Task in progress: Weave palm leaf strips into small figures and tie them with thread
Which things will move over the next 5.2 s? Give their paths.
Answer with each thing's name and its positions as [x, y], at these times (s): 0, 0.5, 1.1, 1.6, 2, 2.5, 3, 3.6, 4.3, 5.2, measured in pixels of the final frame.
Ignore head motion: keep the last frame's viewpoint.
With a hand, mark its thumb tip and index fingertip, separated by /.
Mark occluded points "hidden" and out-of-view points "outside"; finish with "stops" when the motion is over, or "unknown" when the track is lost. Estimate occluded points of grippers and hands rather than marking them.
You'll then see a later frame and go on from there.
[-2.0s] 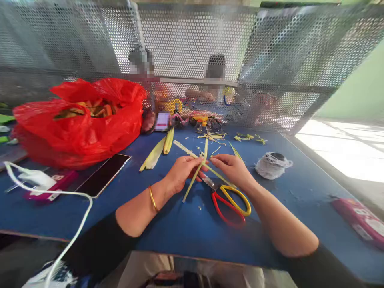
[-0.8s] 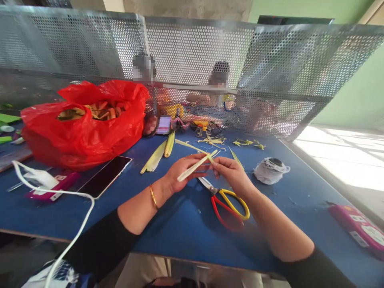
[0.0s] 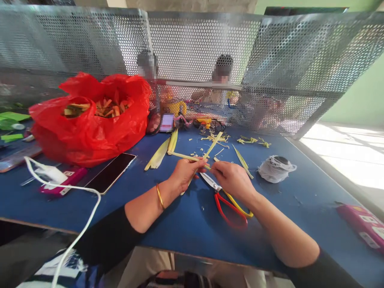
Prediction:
woven palm leaf strips: [203, 161] [211, 170] [221, 179] [212, 178] [201, 167] [200, 165] [204, 166] [207, 166] [200, 159] [209, 165]
left hand: [209, 161]/[206, 161] [218, 169]/[217, 169] [220, 165]/[218, 173] [221, 178]/[216, 188] [203, 162]/[208, 165] [203, 161]/[208, 164] unknown
right hand: [211, 169]/[213, 178] [214, 156]/[215, 162] [213, 156]/[221, 167] [214, 159]/[217, 164] [203, 177]/[203, 183] [195, 185]/[192, 184] [197, 183]/[197, 188] [211, 163]/[213, 167] [207, 170]/[201, 167] [212, 163]/[215, 171]

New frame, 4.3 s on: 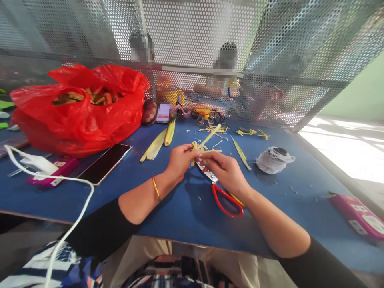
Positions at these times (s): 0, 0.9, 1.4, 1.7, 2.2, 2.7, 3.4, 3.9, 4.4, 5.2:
woven palm leaf strips: [198, 150] [207, 157] [203, 152] [207, 155] [208, 153] [207, 154] [218, 171] [204, 156] [201, 151] [197, 152]
left hand: [201, 151]/[202, 150] [214, 163]/[213, 158] [211, 156]/[208, 157] [213, 157]/[209, 161] [212, 158]/[210, 160] [213, 160]/[211, 161] [225, 179]/[220, 184] [214, 159]/[214, 164] [215, 154]/[208, 160] [209, 152]/[203, 155]
right hand: [205, 161]/[199, 158] [210, 155]/[213, 162] [227, 159]/[211, 153] [218, 144]/[215, 149] [213, 156]/[215, 161] [210, 157]/[213, 160] [218, 144]/[224, 153] [224, 146]/[220, 144] [199, 170]/[197, 173] [208, 157]/[216, 169]

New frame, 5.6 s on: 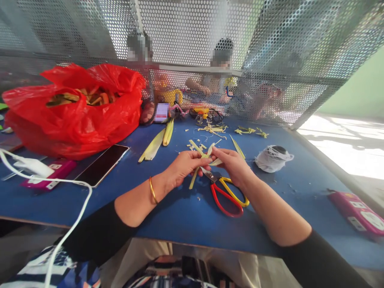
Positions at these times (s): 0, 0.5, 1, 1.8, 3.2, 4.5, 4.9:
woven palm leaf strips: [205, 158] [205, 166] [199, 158] [201, 149] [204, 162] [208, 165] [200, 147]
left hand: [216, 159]/[210, 162] [210, 165]/[213, 170] [209, 159]/[206, 164] [207, 153]/[208, 154] [213, 164]/[211, 170] [213, 162]/[213, 170] [208, 148]/[206, 149]
right hand: [208, 148]/[210, 158] [211, 152]/[215, 158] [206, 155]/[213, 165] [201, 159]/[203, 167] [212, 149]/[214, 154] [211, 147]/[213, 155] [201, 159]/[204, 169]

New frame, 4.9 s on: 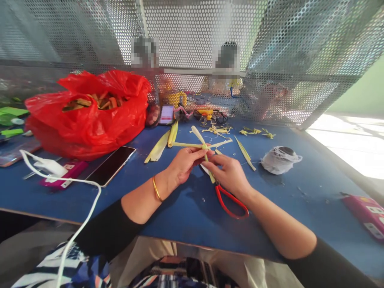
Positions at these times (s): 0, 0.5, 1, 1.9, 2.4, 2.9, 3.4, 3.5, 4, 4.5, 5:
woven palm leaf strips: [205, 148] [205, 152] [204, 158] [215, 175] [207, 156] [205, 148] [206, 148] [209, 143] [215, 137] [205, 150] [209, 152]
left hand: [213, 149]/[211, 149] [209, 153]/[210, 155] [213, 156]/[209, 160] [226, 177]/[222, 185] [216, 154]/[213, 162] [210, 148]/[211, 151] [210, 153]/[211, 147] [208, 154]/[212, 141] [198, 143]/[211, 139] [209, 150]/[210, 149] [216, 154]/[216, 155]
right hand: [206, 160]/[209, 169] [202, 160]/[206, 175] [215, 149]/[220, 154] [208, 158]/[213, 167] [214, 156]/[219, 166] [216, 152]/[216, 160] [211, 159]/[211, 168] [217, 154]/[216, 162] [229, 146]/[223, 151] [212, 158]/[213, 163] [211, 157]/[206, 159]

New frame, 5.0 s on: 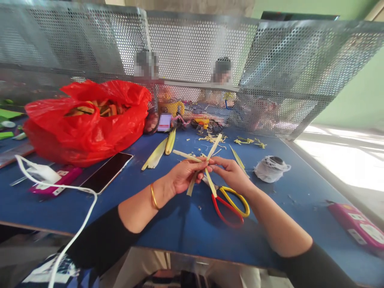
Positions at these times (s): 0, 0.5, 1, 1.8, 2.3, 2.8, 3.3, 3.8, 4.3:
woven palm leaf strips: [205, 161] [206, 162] [201, 161] [204, 168] [210, 178] [206, 175] [204, 164] [206, 164] [202, 163]
left hand: [212, 163]/[212, 164] [207, 160]/[211, 160] [205, 159]/[207, 160] [212, 168]/[213, 170] [215, 175]/[215, 183] [210, 173]/[213, 180] [206, 165]/[210, 165] [209, 167]/[212, 165] [207, 165]/[206, 162]
right hand: [207, 166]/[203, 167] [211, 163]/[206, 168] [207, 166]/[205, 159] [215, 153]/[210, 163] [223, 150]/[221, 151] [212, 164]/[212, 168] [208, 166]/[208, 170] [206, 167]/[206, 173] [207, 167]/[210, 170]

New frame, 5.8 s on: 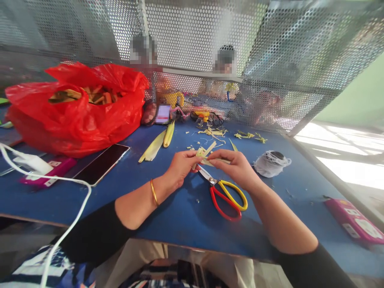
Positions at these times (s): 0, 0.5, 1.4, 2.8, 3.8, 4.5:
woven palm leaf strips: [202, 155] [204, 157] [205, 160] [206, 165] [216, 177] [211, 172]
left hand: [206, 158]/[206, 159] [207, 163]/[205, 158] [207, 166]/[203, 160] [209, 171]/[205, 163] [224, 185]/[214, 188] [225, 174]/[214, 180]
right hand: [210, 160]/[208, 162] [212, 154]/[208, 154] [209, 160]/[210, 165] [207, 165]/[210, 162] [214, 154]/[216, 160] [219, 151]/[216, 154]

